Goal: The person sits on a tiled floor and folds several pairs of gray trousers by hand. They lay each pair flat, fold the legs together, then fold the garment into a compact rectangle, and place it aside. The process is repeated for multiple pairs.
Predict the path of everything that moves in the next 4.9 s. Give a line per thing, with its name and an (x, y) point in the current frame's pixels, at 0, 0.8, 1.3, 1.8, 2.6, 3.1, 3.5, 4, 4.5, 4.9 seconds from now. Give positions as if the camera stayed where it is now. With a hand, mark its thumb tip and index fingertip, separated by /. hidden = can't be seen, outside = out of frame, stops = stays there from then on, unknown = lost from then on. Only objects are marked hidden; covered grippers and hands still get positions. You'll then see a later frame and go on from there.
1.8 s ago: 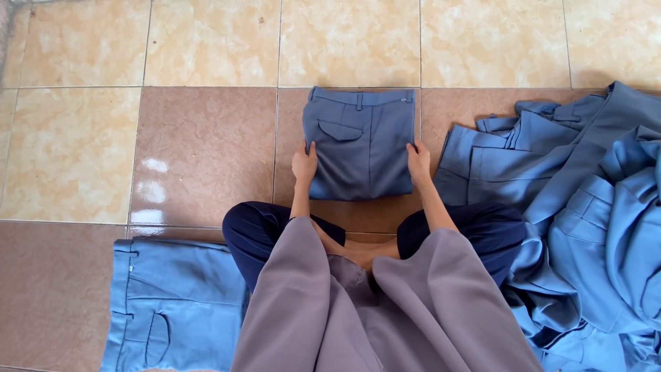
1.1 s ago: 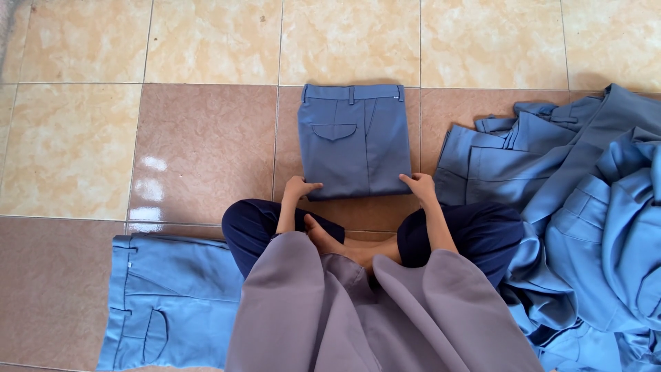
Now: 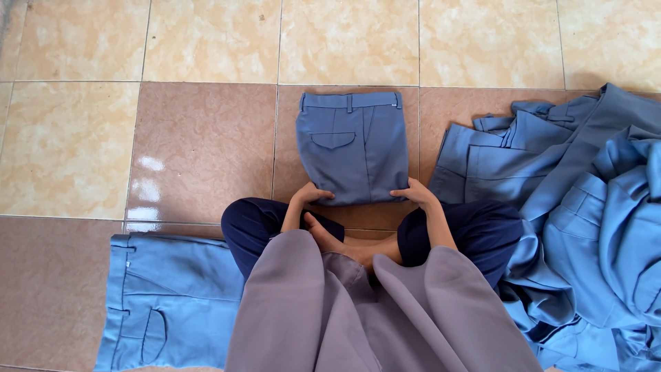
folded blue-gray trousers: (353, 148) (351, 138) (351, 138) (349, 143) (350, 144) (351, 145) (350, 151) (359, 160) (310, 156) (235, 213)
left hand: (340, 197)/(320, 183) (331, 177)/(312, 177) (335, 181)/(315, 175) (316, 161)/(289, 153) (320, 158)/(301, 162) (315, 151)/(302, 156) (321, 156)/(311, 161) (327, 139)/(312, 152) (248, 166)/(246, 164) (170, 244)/(176, 231)
right hand: (386, 195)/(394, 178) (379, 185)/(387, 179) (378, 183)/(393, 167) (381, 166)/(397, 147) (351, 192)/(350, 172) (381, 162)/(394, 151) (377, 158)/(389, 156) (392, 153)/(403, 152) (362, 151)/(371, 142) (290, 186)/(295, 164)

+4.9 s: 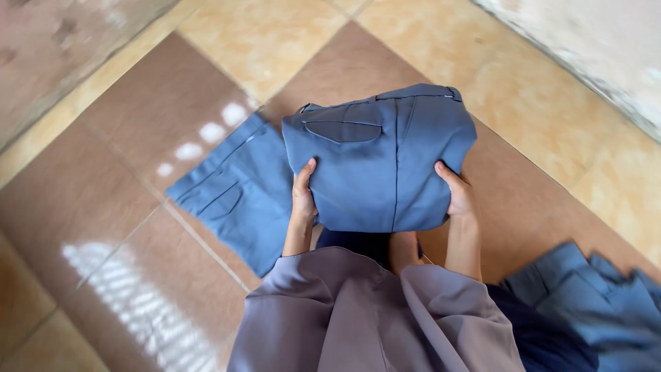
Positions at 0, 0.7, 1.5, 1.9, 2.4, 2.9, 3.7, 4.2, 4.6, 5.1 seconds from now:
folded blue-gray trousers: (379, 161) (332, 129) (362, 145) (215, 207) (215, 207) (215, 207) (215, 207) (215, 207) (215, 207) hidden
left hand: (314, 158)/(303, 153) (296, 108)/(308, 101) (356, 162)/(324, 138) (297, 165)/(274, 153) unknown
right hand: (443, 162)/(445, 148) (399, 146)/(419, 145) (451, 171)/(469, 157) (306, 164)/(302, 142) (235, 210)/(226, 192) (230, 203)/(223, 183) (341, 145)/(353, 124) (456, 176)/(480, 165) (527, 230)/(556, 233) (557, 326)/(598, 348)

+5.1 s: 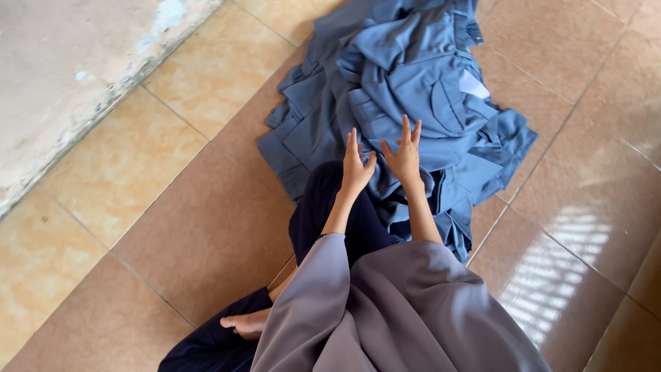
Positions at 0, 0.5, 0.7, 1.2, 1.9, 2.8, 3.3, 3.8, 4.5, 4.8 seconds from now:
blue-gray trousers: (413, 88) (413, 88) (413, 88) (419, 91) (409, 98) (406, 137) (408, 139) (406, 144) (398, 132) (372, 126)
left hand: (371, 154)/(351, 128) (379, 160)/(360, 140) (376, 159)/(359, 140) (369, 146)/(348, 137) (370, 167)/(372, 138) (359, 157)/(353, 143) (376, 174)/(344, 163) (376, 183)/(368, 162) (351, 140)/(329, 116) (315, 146)/(296, 136)
right hand: (383, 143)/(405, 116) (386, 155)/(387, 153) (404, 132)/(394, 143) (396, 166)/(405, 187) (405, 135)/(417, 116) (414, 150)/(424, 122) (398, 155)/(407, 143) (393, 161)/(421, 128) (408, 131)/(411, 126) (384, 128)/(387, 126)

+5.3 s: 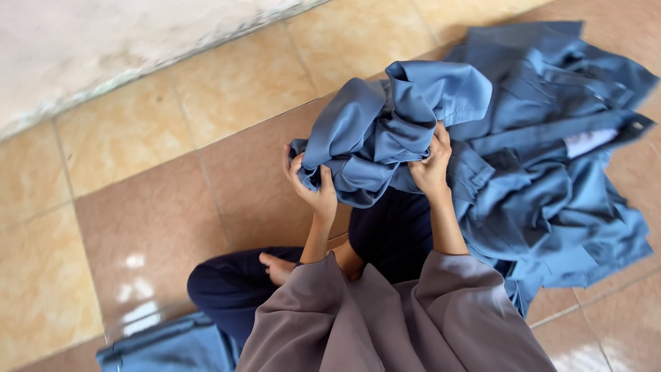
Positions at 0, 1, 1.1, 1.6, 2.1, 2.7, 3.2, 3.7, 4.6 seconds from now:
blue-gray trousers: (382, 129) (259, 173) (258, 173) (264, 174) (259, 164) (272, 156) (270, 155) (252, 162) (232, 185)
left hand: (321, 161)/(303, 158) (275, 205)/(245, 201) (275, 205)/(240, 199) (296, 221)/(265, 202) (260, 190)/(257, 197) (239, 204)/(213, 202) (269, 195)/(247, 188) (213, 187)/(210, 191) (222, 186)/(224, 176)
right hand: (409, 138)/(408, 138) (313, 189)/(319, 170) (317, 188)/(326, 166) (317, 186)/(331, 177) (337, 146)/(332, 140) (335, 191)/(320, 182) (333, 175)/(317, 167) (307, 202)/(289, 177) (237, 175)/(223, 149)

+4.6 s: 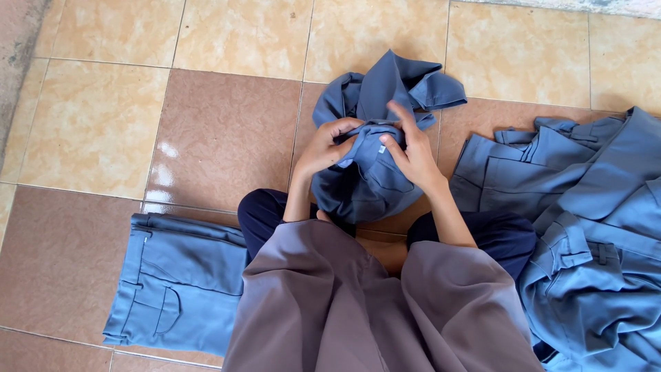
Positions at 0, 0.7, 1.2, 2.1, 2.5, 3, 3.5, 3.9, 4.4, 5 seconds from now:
blue-gray trousers: (374, 139) (388, 134) (382, 133) (371, 131) (338, 135) (375, 106) (424, 134) (425, 145) (422, 142) (413, 141)
left hand: (361, 135)/(372, 127) (348, 166)/(351, 160) (276, 136)/(282, 120) (361, 164)/(344, 155) (330, 165)/(306, 165) (267, 111)/(248, 123) (275, 124)/(246, 121) (321, 160)/(303, 138) (373, 181)/(369, 173) (353, 146)/(348, 145)
right hand: (384, 133)/(391, 102) (465, 109)/(455, 123) (475, 102)/(468, 116) (378, 179)/(377, 149) (379, 170)/(376, 149) (485, 62)/(494, 67) (428, 167)/(428, 164) (405, 179)/(403, 174) (400, 167)/(401, 163) (403, 170)/(401, 165)

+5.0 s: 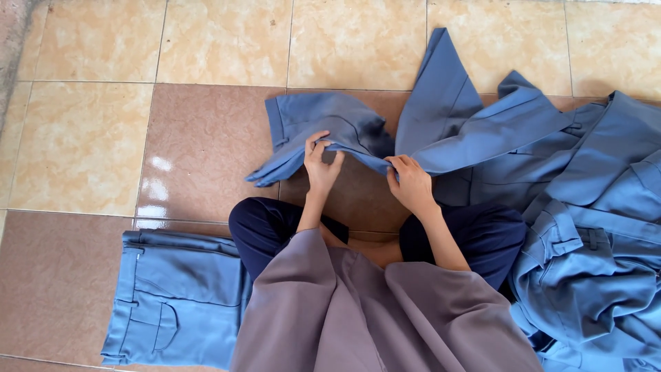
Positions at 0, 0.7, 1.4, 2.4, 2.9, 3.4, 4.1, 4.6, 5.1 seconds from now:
blue-gray trousers: (398, 139) (319, 128) (370, 103) (370, 137) (351, 133) (315, 132) (290, 129) stops
left hand: (338, 148)/(333, 148) (287, 95)/(270, 106) (263, 85)/(230, 73) (336, 183)/(329, 151) (314, 174)/(311, 150) (311, 171)/(297, 142) (291, 173)/(272, 152) (307, 172)/(305, 167) (306, 168)/(303, 167)
right hand: (390, 169)/(387, 163) (408, 165)/(411, 149) (541, 72)/(533, 76) (452, 178)/(448, 175) (428, 180)/(424, 173) (423, 176)/(438, 156) (426, 174)/(442, 159) (443, 164)/(456, 160) (465, 168)/(463, 172)

